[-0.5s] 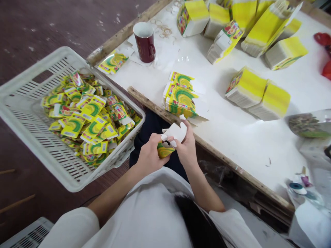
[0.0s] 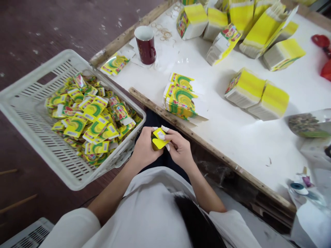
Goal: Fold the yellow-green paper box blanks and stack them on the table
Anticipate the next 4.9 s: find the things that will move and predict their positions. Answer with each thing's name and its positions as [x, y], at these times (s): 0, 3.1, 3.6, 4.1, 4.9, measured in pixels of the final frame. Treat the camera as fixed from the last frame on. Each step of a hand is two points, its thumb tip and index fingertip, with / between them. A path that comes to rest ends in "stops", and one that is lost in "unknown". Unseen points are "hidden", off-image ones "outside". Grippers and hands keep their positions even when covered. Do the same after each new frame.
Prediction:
flat yellow-green box blank: [182, 81] [182, 81] [182, 81] [189, 86] [197, 85]
right hand: [165, 145]/[157, 139] [206, 116]/[197, 105] [207, 89]/[208, 80] [194, 96]/[196, 81] [201, 91]/[207, 88]

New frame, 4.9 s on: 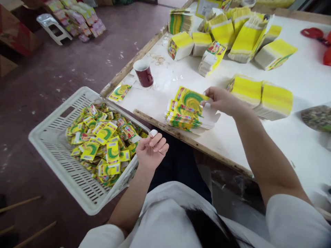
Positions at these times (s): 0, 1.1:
flat yellow-green box blank: [193, 101] [180, 111]
left hand: [153, 136]/[150, 139] [176, 131]/[177, 125]
right hand: [199, 103]/[204, 99] [180, 115]/[177, 107]

